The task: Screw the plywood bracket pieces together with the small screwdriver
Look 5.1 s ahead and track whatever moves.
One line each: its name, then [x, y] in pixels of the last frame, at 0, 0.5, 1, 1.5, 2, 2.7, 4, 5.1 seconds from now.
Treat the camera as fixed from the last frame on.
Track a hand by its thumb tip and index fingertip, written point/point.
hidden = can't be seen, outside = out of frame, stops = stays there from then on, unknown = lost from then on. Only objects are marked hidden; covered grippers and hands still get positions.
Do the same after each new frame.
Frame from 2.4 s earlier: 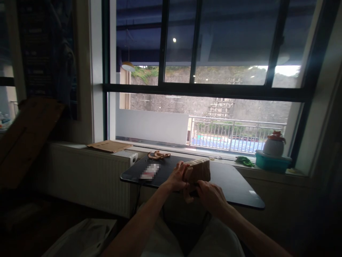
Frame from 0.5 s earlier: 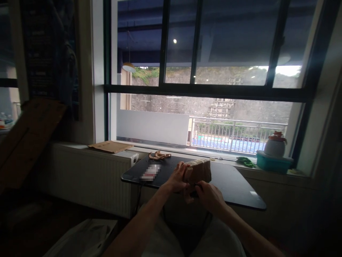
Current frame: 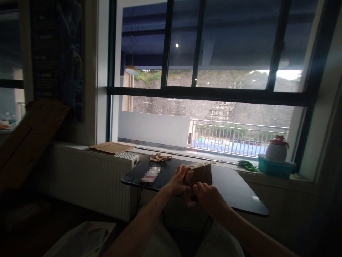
small dark screwdriver: [194, 193] [197, 191] [195, 194] [199, 193] [194, 190] [192, 187] [193, 184] [198, 188]
right hand: [199, 192]/[195, 193] [199, 191]/[198, 188] [200, 194]/[196, 194] [203, 195]/[199, 192] [200, 189]/[197, 191] [198, 187]/[195, 188] [194, 181]/[194, 183] [198, 182]/[198, 186]

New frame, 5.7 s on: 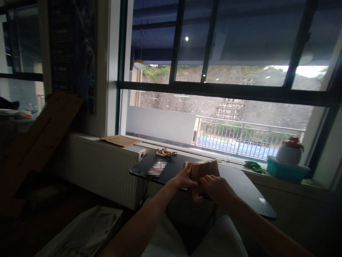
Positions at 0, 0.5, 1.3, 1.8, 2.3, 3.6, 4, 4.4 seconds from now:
right hand: [207, 186]/[204, 187] [208, 182]/[204, 183] [208, 184]/[207, 181] [206, 185]/[204, 187] [206, 184]/[205, 182] [204, 183]/[204, 186] [204, 183]/[203, 183] [207, 186]/[206, 184]

